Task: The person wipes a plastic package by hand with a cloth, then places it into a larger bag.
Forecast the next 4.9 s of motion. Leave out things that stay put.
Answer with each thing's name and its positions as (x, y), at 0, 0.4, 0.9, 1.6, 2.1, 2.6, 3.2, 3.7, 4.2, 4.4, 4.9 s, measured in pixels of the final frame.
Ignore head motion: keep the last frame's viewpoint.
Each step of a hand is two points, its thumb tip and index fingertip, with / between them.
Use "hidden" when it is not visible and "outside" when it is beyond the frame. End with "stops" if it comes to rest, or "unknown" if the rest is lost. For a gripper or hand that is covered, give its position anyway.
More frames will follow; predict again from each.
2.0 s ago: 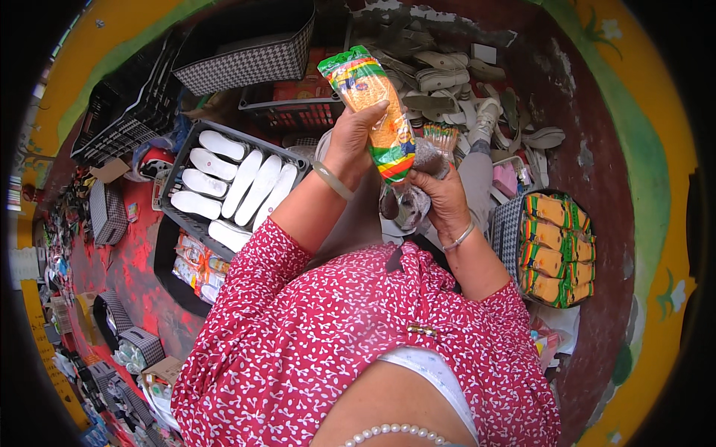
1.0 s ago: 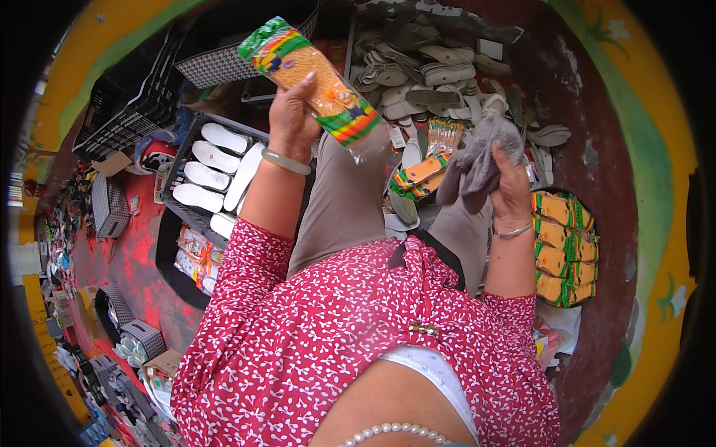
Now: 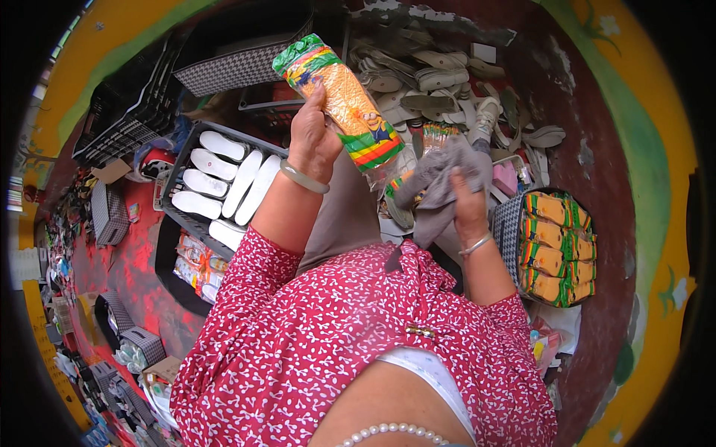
orange insole package with green trim: (345, 105) (381, 116) (432, 120) (400, 166) (389, 185) (401, 186) (406, 187) (373, 154) (398, 154) (402, 165) (394, 173)
gray cloth: (444, 184) (477, 138) (445, 139) (508, 136) (462, 137) (487, 135) (495, 135) (523, 160) (475, 160) (472, 155) (500, 152)
left hand: (319, 84)/(339, 77) (379, 103)/(387, 87) (421, 155)/(437, 128) (396, 177)/(415, 158) (403, 186)/(423, 168) (416, 189)/(433, 171) (416, 189)/(434, 171) (366, 155)/(385, 135) (397, 162)/(412, 141) (403, 173)/(417, 151) (395, 176)/(411, 161)
right hand: (452, 170)/(449, 157) (489, 177)/(473, 136) (416, 172)/(422, 133) (542, 146)/(503, 111) (446, 141)/(449, 134) (469, 129)/(474, 126) (476, 125)/(487, 115) (564, 153)/(537, 133) (484, 148)/(471, 129) (464, 142)/(467, 128) (526, 138)/(528, 140)

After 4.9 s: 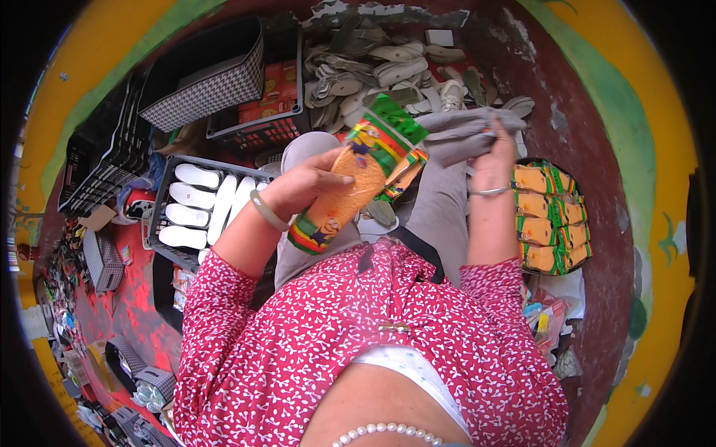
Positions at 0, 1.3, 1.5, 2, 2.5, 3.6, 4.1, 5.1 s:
orange insole package with green trim: (355, 175) (384, 140) (376, 125) (322, 142) (342, 178) (354, 212) (317, 197) (338, 196)
gray cloth: (464, 134) (449, 170) (431, 176) (437, 170) (442, 108) (426, 134) (526, 122) (404, 129)
left hand: (355, 178)/(370, 160) (294, 112)/(325, 116) (316, 120)/(321, 95) (299, 96)/(305, 86) (382, 144)/(387, 127) (397, 189)/(404, 174) (334, 175)/(346, 157) (369, 172)/(378, 157)
right hand: (489, 115)/(491, 116) (456, 143)/(461, 134) (443, 147)/(442, 143) (448, 155)/(445, 147) (410, 149)/(420, 116) (414, 138)/(413, 122) (572, 99)/(556, 95) (388, 142)/(386, 128)

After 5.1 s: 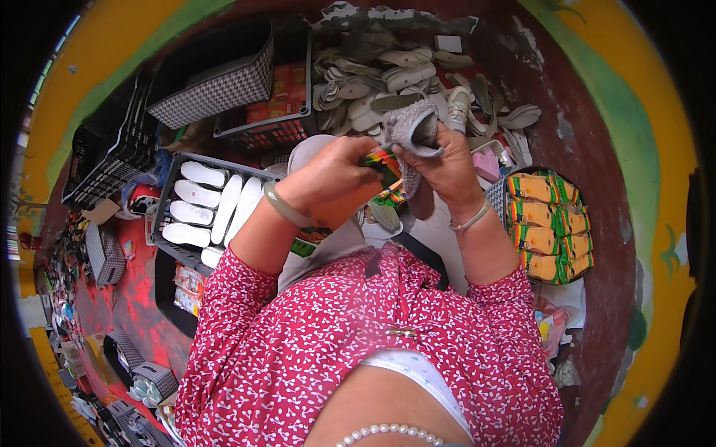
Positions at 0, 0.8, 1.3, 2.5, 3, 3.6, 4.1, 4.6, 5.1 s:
orange insole package with green trim: (346, 201) (345, 171) (344, 185) (353, 174) (349, 174) (328, 152) (356, 160) (399, 152) (352, 146)
gray cloth: (413, 136) (426, 144) (376, 165) (381, 190) (378, 188) (393, 208) (403, 155) (381, 201) (439, 150)
left hand: (378, 178)/(386, 163) (336, 108)/(354, 109) (359, 137)/(362, 134) (344, 117)/(358, 116) (337, 114)/(350, 111) (283, 99)/(296, 92) (321, 99)/(337, 94) (363, 107)/(383, 110) (336, 100)/(349, 91)
right hand: (398, 149)/(396, 135) (471, 116)/(433, 108) (371, 129)/(369, 121) (369, 169)/(364, 163) (365, 167)/(367, 163) (386, 202)/(382, 199) (395, 148)/(393, 141) (394, 153)/(375, 148) (458, 148)/(445, 125)

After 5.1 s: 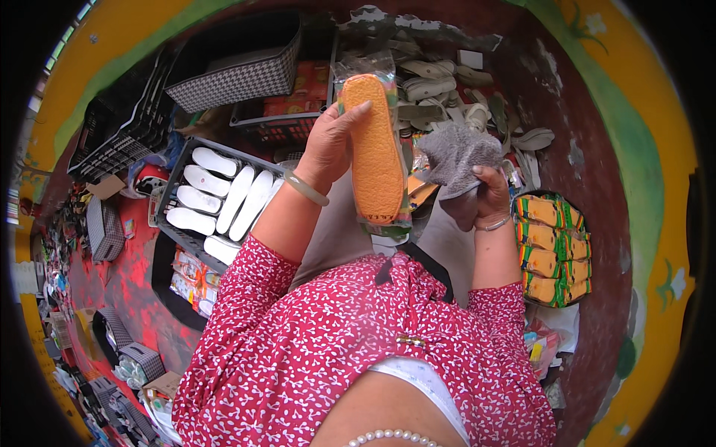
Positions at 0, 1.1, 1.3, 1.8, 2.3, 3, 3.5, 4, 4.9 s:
orange insole package with green trim: (376, 151) (375, 158) (361, 140) (307, 119) (356, 127) (334, 132) (296, 112) (331, 113) (351, 151)
gray cloth: (458, 165) (399, 199) (390, 210) (432, 224) (398, 190) (396, 191) (418, 191) (376, 193) (440, 136)
left hand: (366, 103)/(378, 97) (376, 116)/(381, 110) (347, 93)/(356, 89) (260, 81)/(265, 75) (330, 86)/(336, 80) (291, 94)/(296, 88) (233, 96)/(242, 87) (273, 81)/(278, 69) (329, 96)/(354, 82)
right hand: (477, 165)/(466, 141) (388, 190)/(388, 182) (384, 213)/(387, 204) (429, 215)/(426, 206) (392, 169)/(385, 149) (386, 189)/(384, 177) (444, 169)/(416, 160) (388, 165)/(380, 151) (428, 152)/(443, 139)

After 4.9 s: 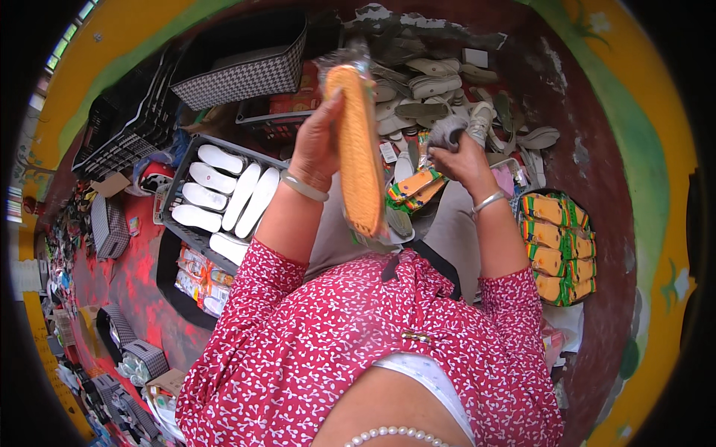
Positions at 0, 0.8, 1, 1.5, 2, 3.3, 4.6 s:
orange insole package with green trim: (358, 148) (441, 149) (464, 165) (499, 172) (504, 179) (537, 222) (576, 226)
gray cloth: (446, 133) hidden hidden hidden hidden hidden (428, 173)
left hand: (335, 92)/(360, 79) (419, 101)/(431, 102) (447, 114)/(460, 118) (477, 136)/(492, 146) (482, 149)/(491, 155) (484, 186)/(490, 194) (418, 170)/(424, 179)
right hand: (434, 149)/(449, 136) (457, 157)/(443, 157) (465, 172)/(459, 169) (513, 182)/(488, 176) (503, 198)/(491, 191) (554, 218)/(545, 192) (575, 232)/(577, 235)

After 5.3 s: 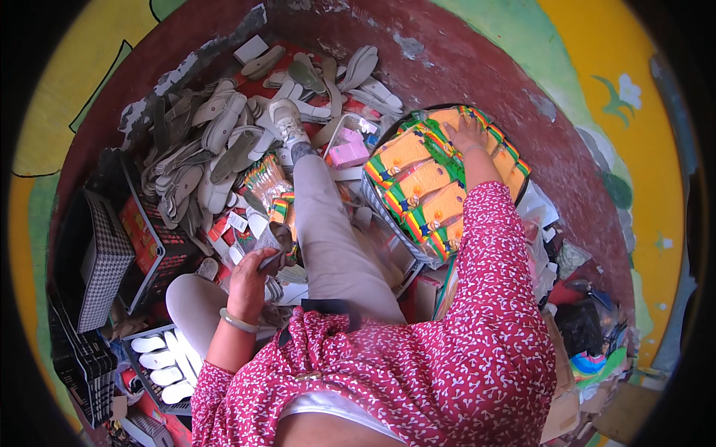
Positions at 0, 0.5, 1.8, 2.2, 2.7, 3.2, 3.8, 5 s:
gray cloth: (273, 246) (269, 251) (262, 257) (256, 252) (326, 197) (321, 231) (303, 245) (192, 280)
orange insole package with green trim: (280, 210) (280, 210) (280, 210) (280, 210) (280, 210) (287, 214) (287, 225) (197, 278)
left hand: (259, 254)/(276, 252) (265, 258)/(276, 256) (252, 260)/(269, 257) (220, 266)/(241, 258) (171, 249)/(184, 232) (291, 232)/(276, 232) (292, 241)/(274, 234) (150, 290)/(169, 262)

